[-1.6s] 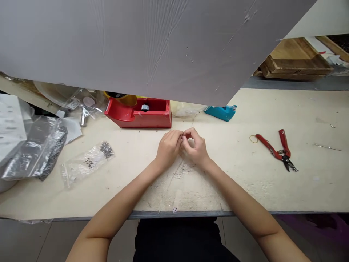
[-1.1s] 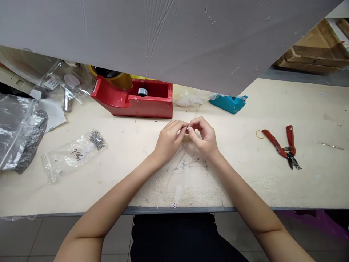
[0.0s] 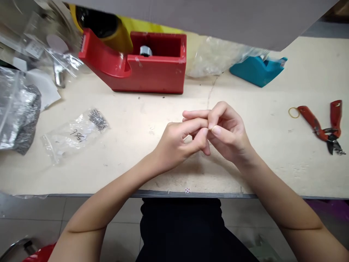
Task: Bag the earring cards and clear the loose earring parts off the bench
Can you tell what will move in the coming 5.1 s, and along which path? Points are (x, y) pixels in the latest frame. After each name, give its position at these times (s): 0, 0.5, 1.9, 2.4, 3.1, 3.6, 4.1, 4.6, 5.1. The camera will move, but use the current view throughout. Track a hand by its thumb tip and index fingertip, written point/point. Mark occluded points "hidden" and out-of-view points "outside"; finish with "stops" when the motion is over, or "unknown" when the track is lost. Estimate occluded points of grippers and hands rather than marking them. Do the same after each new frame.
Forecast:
left hand: (212, 129)/(213, 143) (213, 134)/(215, 148) (216, 130)/(216, 144) (190, 118)/(198, 133) (196, 115)/(199, 131) (194, 114)/(200, 131) (183, 103)/(180, 123) (181, 109)/(179, 122) (183, 101)/(182, 119)
right hand: (209, 125)/(214, 129) (210, 128)/(215, 133) (210, 122)/(213, 129) (222, 120)/(226, 118) (222, 131)/(230, 123) (219, 126)/(229, 123) (209, 120)/(227, 123) (209, 120)/(223, 121) (205, 121)/(215, 120)

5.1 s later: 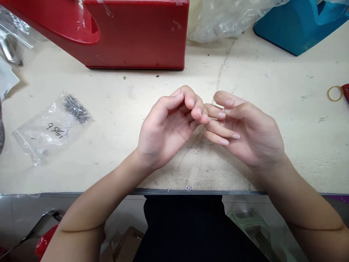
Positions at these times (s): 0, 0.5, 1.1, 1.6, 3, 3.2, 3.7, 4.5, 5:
left hand: (183, 80)/(183, 111) (181, 83)/(183, 108) (181, 89)/(177, 109) (181, 89)/(178, 109) (211, 97)/(193, 132) (234, 124)/(221, 144) (245, 130)/(218, 143) (237, 124)/(214, 140) (213, 125)/(205, 143)
right hand: (216, 112)/(232, 110) (225, 87)/(229, 109) (231, 86)/(241, 111) (236, 88)/(242, 110) (230, 112)/(245, 124) (227, 126)/(234, 132) (222, 132)/(227, 134) (216, 130)/(225, 130) (207, 131)/(221, 127)

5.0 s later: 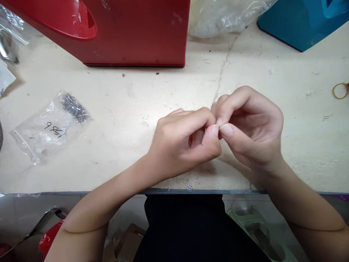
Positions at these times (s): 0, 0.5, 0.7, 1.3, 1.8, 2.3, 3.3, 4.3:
left hand: (215, 124)/(206, 143) (204, 125)/(198, 147) (200, 124)/(200, 146) (209, 123)/(202, 144) (206, 125)/(205, 148) (217, 128)/(213, 150) (222, 115)/(229, 105) (219, 143)/(245, 115)
right hand: (208, 130)/(223, 126) (222, 121)/(220, 128) (208, 127)/(218, 129) (213, 130)/(220, 131) (217, 129)/(224, 133) (220, 133)/(230, 137) (240, 133)/(243, 144) (226, 141)/(224, 149)

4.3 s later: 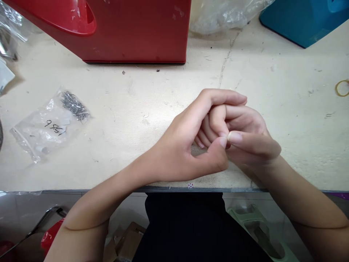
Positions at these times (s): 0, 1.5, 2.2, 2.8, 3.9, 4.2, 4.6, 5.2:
left hand: (221, 139)/(248, 111) (248, 131)/(236, 107) (254, 113)/(226, 119) (245, 128)/(227, 121) (245, 130)/(241, 123) (245, 131)/(239, 126) (251, 135)/(244, 120) (235, 125)/(241, 121)
right hand: (229, 136)/(226, 146) (210, 122)/(216, 123) (202, 127)/(216, 141) (199, 138)/(219, 144) (216, 118)/(242, 133) (216, 120)/(238, 133) (218, 119)/(232, 132) (231, 118)/(229, 137)

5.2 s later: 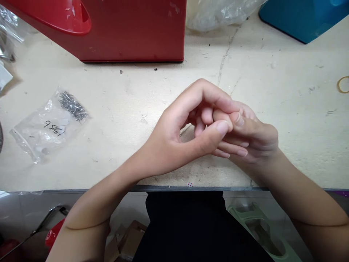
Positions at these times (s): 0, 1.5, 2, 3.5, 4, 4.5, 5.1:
left hand: (232, 124)/(237, 119) (251, 131)/(230, 118) (216, 108)/(216, 110) (211, 109)/(198, 126) (207, 110)/(206, 123) (201, 118)/(204, 140) (213, 120)/(208, 145)
right hand: (227, 116)/(225, 136) (222, 125)/(233, 137) (206, 116)/(221, 118) (210, 114)/(219, 122) (214, 114)/(219, 119) (208, 131)/(217, 132) (219, 117)/(232, 134)

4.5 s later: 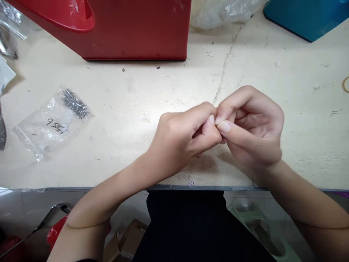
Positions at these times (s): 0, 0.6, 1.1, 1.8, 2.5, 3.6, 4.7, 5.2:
left hand: (205, 116)/(208, 139) (217, 118)/(212, 144) (204, 124)/(203, 147) (212, 119)/(211, 145) (203, 115)/(200, 129) (209, 127)/(205, 148) (210, 124)/(210, 145) (212, 128)/(208, 152)
right hand: (214, 129)/(222, 130) (225, 114)/(238, 132) (220, 112)/(227, 131) (195, 115)/(205, 99) (207, 112)/(217, 122) (219, 120)/(224, 127) (222, 117)/(224, 122) (217, 122)/(220, 129)

